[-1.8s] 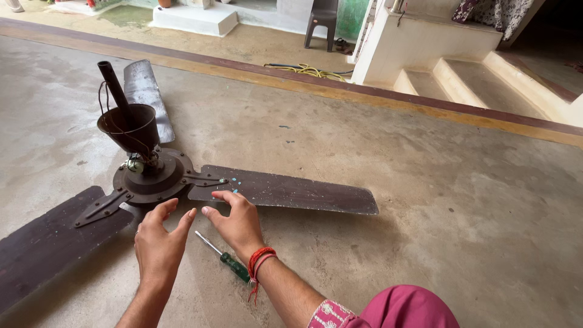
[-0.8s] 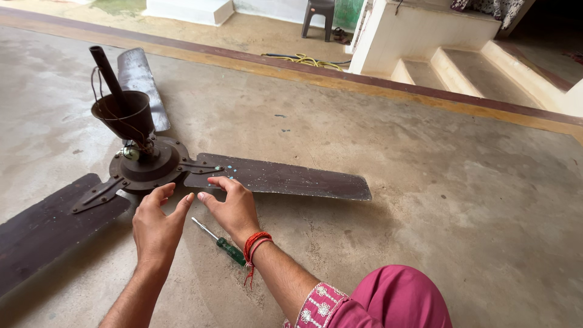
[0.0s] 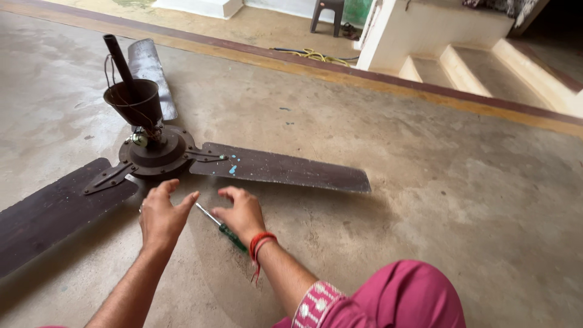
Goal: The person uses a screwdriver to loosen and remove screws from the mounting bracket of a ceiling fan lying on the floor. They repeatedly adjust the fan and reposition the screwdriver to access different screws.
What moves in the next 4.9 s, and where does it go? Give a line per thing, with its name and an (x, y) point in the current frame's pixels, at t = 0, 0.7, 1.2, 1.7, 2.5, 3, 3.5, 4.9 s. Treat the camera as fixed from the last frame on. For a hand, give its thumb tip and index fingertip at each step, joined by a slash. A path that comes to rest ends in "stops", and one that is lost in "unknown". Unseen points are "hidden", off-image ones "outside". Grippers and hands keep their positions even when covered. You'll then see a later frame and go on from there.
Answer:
green-handled screwdriver: (224, 229) (224, 229) (224, 229) (224, 228) (225, 226) (221, 225) (204, 204) (182, 110)
left hand: (196, 198)/(174, 185) (200, 227)/(174, 217) (202, 230)/(178, 221) (215, 229)/(190, 221) (220, 231)/(194, 222) (218, 227)/(193, 221) (212, 210)/(187, 207) (161, 118)/(168, 122)
right hand: (211, 213)/(220, 193) (206, 239)/(213, 218) (213, 247)/(221, 221) (220, 250)/(226, 223) (236, 247)/(234, 232) (235, 240)/(234, 235) (222, 217)/(219, 211) (191, 95)/(197, 90)

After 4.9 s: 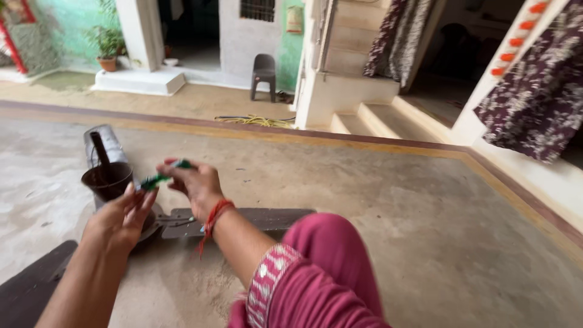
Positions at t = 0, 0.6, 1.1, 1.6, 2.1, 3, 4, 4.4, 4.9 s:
green-handled screwdriver: (155, 180) (150, 159) (163, 162) (164, 182) (171, 188) (157, 191) stops
left hand: (130, 189)/(136, 191) (130, 162)/(136, 165) (148, 165)/(151, 170) (137, 199)/(131, 202) (148, 221)/(109, 211) (151, 233)/(98, 221) stops
right hand: (165, 169)/(167, 164) (155, 152)/(153, 150) (162, 159)/(161, 157) (160, 180)/(164, 180) (163, 189)/(169, 187) (147, 195)/(154, 192) (148, 195)/(158, 192) (151, 195)/(163, 197) (151, 195)/(161, 196)

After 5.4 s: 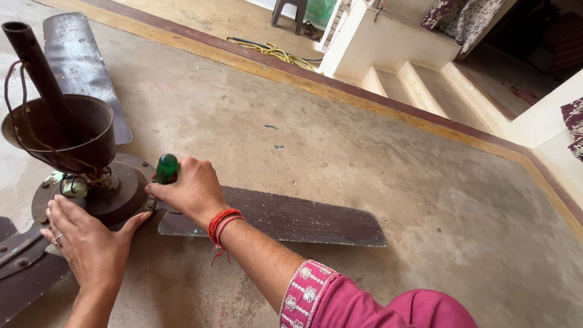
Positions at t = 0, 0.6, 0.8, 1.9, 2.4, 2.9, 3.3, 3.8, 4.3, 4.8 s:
green-handled screwdriver: (163, 179) (162, 179) (163, 178) (163, 176) (166, 176) (162, 178) (157, 178) (137, 177) (141, 178) (143, 177)
right hand: (149, 190)/(161, 186) (147, 190)/(161, 184) (146, 187)/(158, 180) (148, 185)/(167, 185) (151, 183)/(167, 182) (147, 185)/(166, 184) (146, 185)/(164, 184) (128, 184)/(139, 179) (132, 184)/(143, 185) (132, 183)/(142, 187)

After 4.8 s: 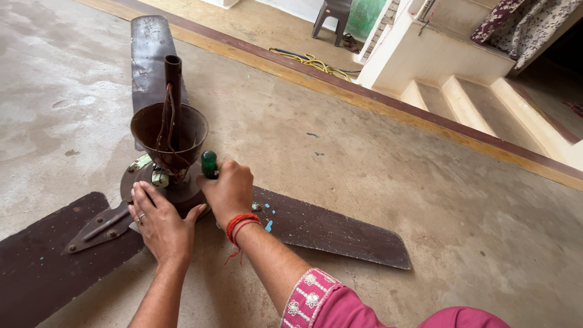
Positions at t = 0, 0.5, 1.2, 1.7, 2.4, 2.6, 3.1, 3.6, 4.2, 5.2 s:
left hand: (205, 207)/(140, 183) (195, 210)/(140, 161) (191, 210)/(143, 162) (195, 210)/(144, 162) (195, 211)/(146, 164) (196, 212)/(145, 164) (188, 212)/(135, 167) (190, 210)/(140, 164) (191, 213)/(139, 163) (191, 212)/(126, 176)
right hand: (202, 177)/(209, 181) (194, 177)/(209, 187) (204, 170)/(215, 171) (209, 170)/(218, 172) (212, 174)/(215, 179) (210, 184)/(208, 183) (196, 176)/(214, 183) (209, 171)/(210, 180) (230, 175)/(214, 167) (216, 171)/(199, 142)

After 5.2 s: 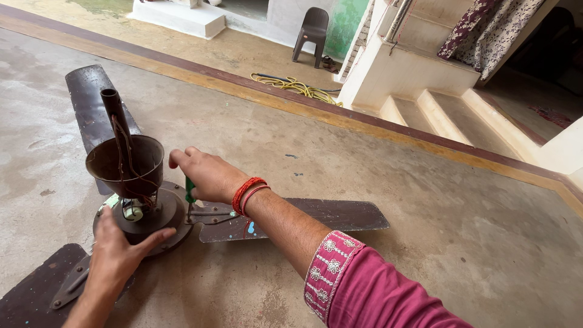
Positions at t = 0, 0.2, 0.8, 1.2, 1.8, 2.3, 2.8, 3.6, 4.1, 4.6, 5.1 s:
green-handled screwdriver: (189, 194) (189, 193) (179, 194) (186, 194) (188, 193) (191, 192) (185, 190) (188, 190) (189, 187) (186, 187) (199, 167)
left hand: (172, 237)/(104, 207) (155, 224)/(105, 211) (182, 196)/(168, 189) (183, 210)/(161, 198) (147, 261)/(129, 256) (155, 264)/(131, 258) (153, 266)/(120, 254) (164, 242)/(101, 219) (166, 241)/(105, 215) stops
right hand: (194, 194)/(175, 167) (192, 189)/(180, 164) (156, 185)/(192, 177) (172, 186)/(193, 179) (174, 182)/(196, 184) (197, 172)/(185, 170) (184, 180)/(181, 171) (181, 170)/(179, 159) (200, 166)/(190, 164) (184, 171)/(181, 149) (211, 175)/(212, 164)

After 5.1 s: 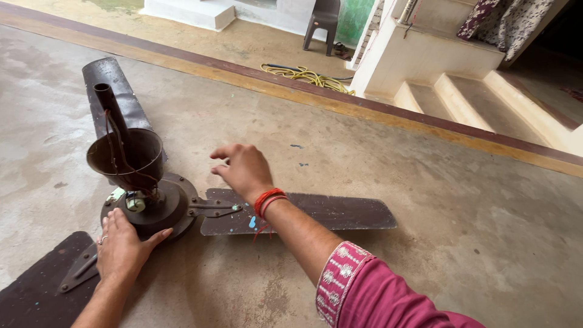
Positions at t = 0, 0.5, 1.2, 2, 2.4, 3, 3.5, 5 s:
green-handled screwdriver: (205, 161) (217, 143) (217, 143) (217, 143) (220, 149) (219, 143) (189, 170) (204, 188)
left hand: (172, 234)/(115, 211) (165, 233)/(112, 207) (158, 225)/(103, 199) (154, 243)/(105, 207) (155, 251)/(103, 214) (160, 226)/(106, 212) (191, 201)/(182, 185) (174, 244)/(116, 221)
right hand: (211, 169)/(212, 158) (280, 166)/(283, 164) (230, 166)/(231, 146) (201, 157)/(202, 142) (217, 160)/(223, 138) (210, 167)/(240, 110) (186, 181)/(188, 167) (191, 184)/(187, 163)

